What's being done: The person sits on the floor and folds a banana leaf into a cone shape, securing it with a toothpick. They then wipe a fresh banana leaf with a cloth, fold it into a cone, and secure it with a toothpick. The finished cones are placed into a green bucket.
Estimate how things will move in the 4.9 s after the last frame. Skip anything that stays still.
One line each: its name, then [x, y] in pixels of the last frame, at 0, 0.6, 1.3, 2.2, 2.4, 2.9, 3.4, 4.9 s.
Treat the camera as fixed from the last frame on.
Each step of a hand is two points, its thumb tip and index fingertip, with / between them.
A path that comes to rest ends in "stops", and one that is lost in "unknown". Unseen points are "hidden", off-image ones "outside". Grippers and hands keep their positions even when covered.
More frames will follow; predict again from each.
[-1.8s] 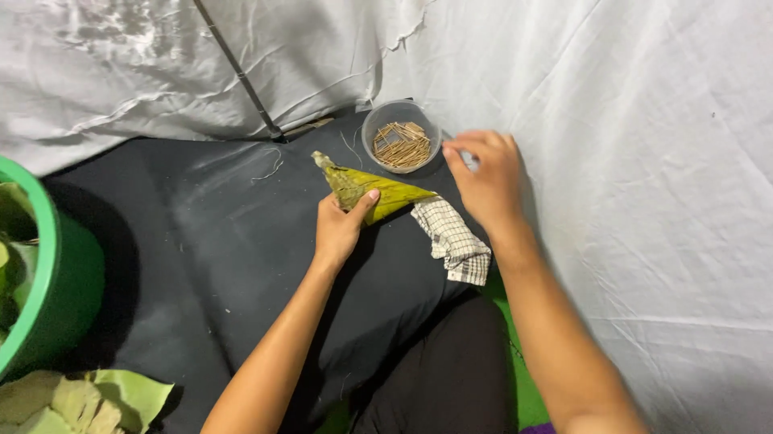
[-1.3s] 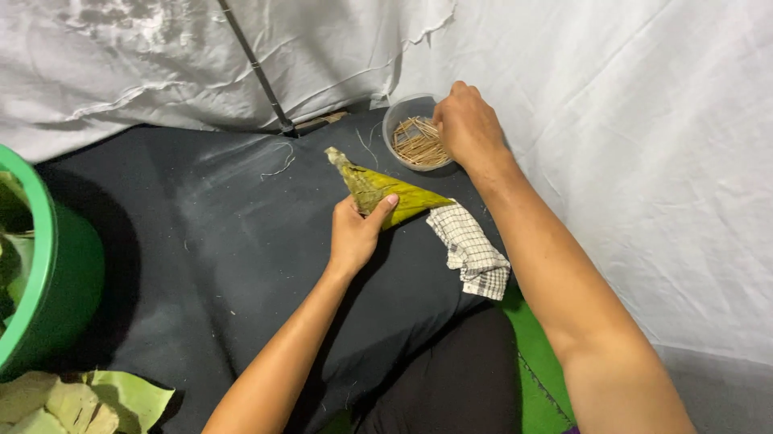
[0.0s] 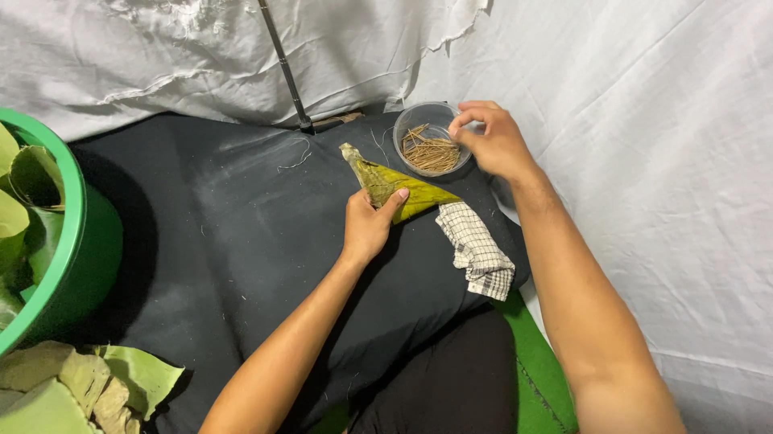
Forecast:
yellow-green banana leaf cone: [396, 190] [336, 222] [260, 282] [250, 286] [254, 285] [263, 277] [265, 277] [270, 275]
thin wooden toothpick: [444, 130] [376, 214] [301, 283] [299, 283] [298, 283] [301, 282] hidden hidden
left hand: [404, 192]/[401, 193] [348, 228]/[345, 218] [296, 280]/[285, 296] [281, 280]/[245, 318] [286, 283]/[261, 312] [291, 277]/[283, 285] [294, 281]/[292, 268] [284, 277]/[276, 258]
right hand: [453, 136]/[452, 130] [384, 217]/[381, 211] [306, 285]/[305, 285] [307, 288]/[304, 285] [307, 286]/[304, 285] [309, 286]/[307, 282] [306, 287]/[302, 286] [314, 277]/[316, 261]

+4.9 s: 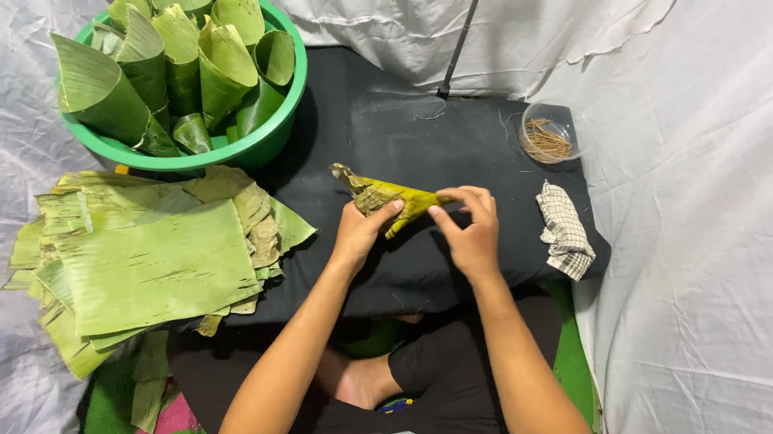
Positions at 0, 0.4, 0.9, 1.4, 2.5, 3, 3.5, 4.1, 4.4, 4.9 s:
yellow-green banana leaf cone: [391, 200] [397, 200] [400, 173] [401, 181] [416, 175] [419, 181] stops
left hand: [404, 204]/[389, 195] [404, 206]/[391, 196] [412, 212]/[389, 177] [401, 206]/[388, 178] [419, 226]/[399, 181] [417, 226]/[398, 185] [411, 215]/[400, 184] [416, 214]/[404, 184] [413, 211]/[400, 184] [415, 217]/[401, 189]
right hand: [432, 210]/[440, 196] [453, 208]/[450, 195] [445, 213]/[445, 204] [423, 222]/[429, 211] [415, 221]/[427, 199] [417, 219]/[428, 202] [431, 211]/[433, 198] [434, 210]/[441, 199] [430, 211]/[434, 196] [430, 213]/[434, 196]

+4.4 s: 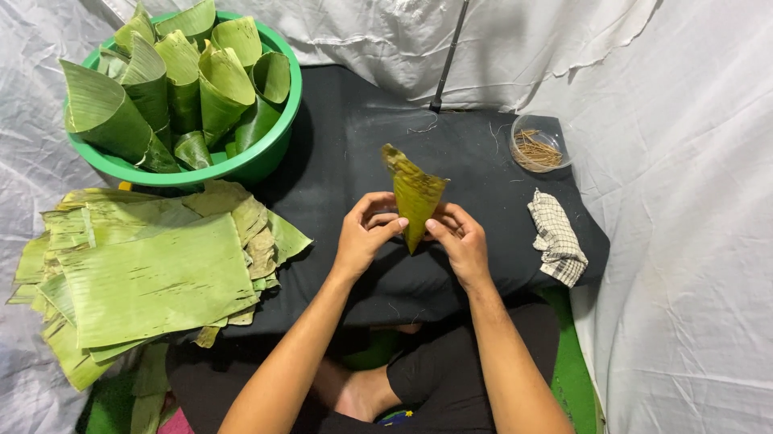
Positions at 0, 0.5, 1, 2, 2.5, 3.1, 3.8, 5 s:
yellow-green banana leaf cone: [414, 197] [417, 194] [418, 191] [415, 219] [414, 216] [414, 207] [409, 191] [418, 201]
left hand: [408, 221]/[396, 196] [411, 227]/[397, 201] [408, 225]/[397, 199] [389, 214]/[396, 199] [392, 214]/[397, 202] [395, 214]/[402, 207] [396, 211]/[394, 197] [404, 213]/[402, 185]
right hand: [426, 221]/[429, 207] [426, 223]/[429, 207] [423, 226]/[432, 199] [455, 213]/[444, 190] [443, 221]/[443, 195] [435, 223]/[437, 199] [434, 219]/[432, 203] [432, 223]/[433, 206]

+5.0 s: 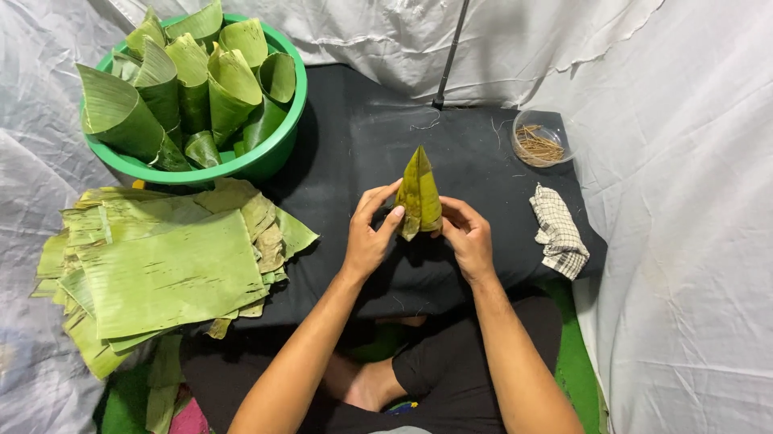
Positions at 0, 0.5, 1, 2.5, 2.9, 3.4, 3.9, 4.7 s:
yellow-green banana leaf cone: [419, 195] [405, 198] [407, 210] [421, 193] [430, 196] [422, 193] [418, 189] [420, 187]
left hand: [404, 207]/[402, 180] [387, 198]/[393, 186] [388, 194]/[397, 199] [398, 205]/[399, 197] [421, 228]/[417, 217] [417, 223]/[411, 208] [418, 225]/[408, 207] [415, 221]/[402, 197]
right hand: [433, 217]/[434, 201] [431, 219]/[432, 211] [434, 216]/[432, 213] [464, 206]/[480, 181] [455, 208]/[465, 189] [426, 223]/[440, 198] [419, 227]/[434, 203] [412, 230]/[424, 208]

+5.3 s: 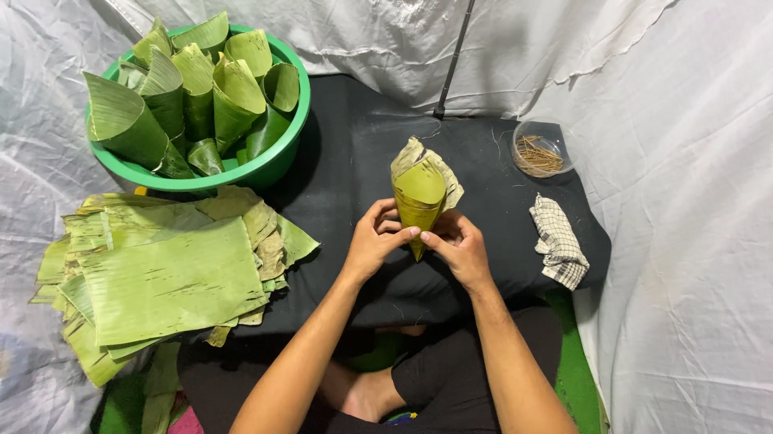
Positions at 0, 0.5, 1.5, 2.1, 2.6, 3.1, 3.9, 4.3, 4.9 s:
yellow-green banana leaf cone: [422, 195] [421, 197] [408, 202] [230, 109] [191, 115] [198, 123] [175, 127] stops
flat green banana leaf piece with dark slits: [174, 281] [174, 281] [174, 281] [174, 281] [174, 281] [174, 281] [151, 291] [164, 289] [196, 259]
left hand: [420, 232]/[407, 204] [416, 229]/[402, 206] [410, 229]/[393, 211] [248, 165]/[201, 133] [208, 146]/[161, 136] [213, 157]/[190, 165] [88, 308]/[63, 293] [92, 307]/[69, 295] [131, 280]/[129, 253]
right hand: [419, 234]/[431, 219] [428, 227]/[429, 214] [423, 225]/[427, 203] [269, 151]/[267, 123] [220, 140]/[225, 128] [232, 144]/[245, 133] [224, 242]/[230, 230] [236, 255]/[247, 237] [285, 212]/[282, 212]

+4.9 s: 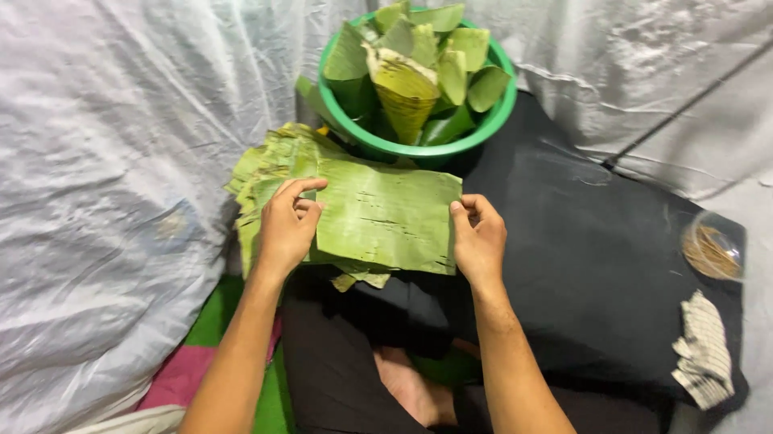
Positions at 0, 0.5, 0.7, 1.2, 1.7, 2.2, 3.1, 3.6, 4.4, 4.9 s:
flat green banana leaf piece with dark slits: [386, 217] [568, 262] [628, 282] [680, 313] [685, 301] stops
white checkered cloth: [703, 350] [703, 350] [703, 350] [703, 350] [714, 338] [599, 232] [580, 243] [638, 268] [519, 231] [551, 245]
left hand: [318, 208]/[326, 186] [458, 239]/[477, 204] [497, 248]/[517, 213] [516, 271]/[527, 240] [519, 268]/[525, 245] [513, 270]/[520, 245] [515, 269]/[518, 244] [513, 270]/[518, 245] [507, 280]/[511, 257] [508, 281]/[511, 258]
right hand: [456, 206]/[452, 206] [596, 262]/[594, 258] [632, 282]/[630, 278] [645, 306]/[668, 298] [701, 361]/[709, 337] [598, 265]/[594, 239] [575, 273]/[572, 247] [628, 296]/[631, 269] [515, 262]/[515, 239] [549, 275]/[548, 251]

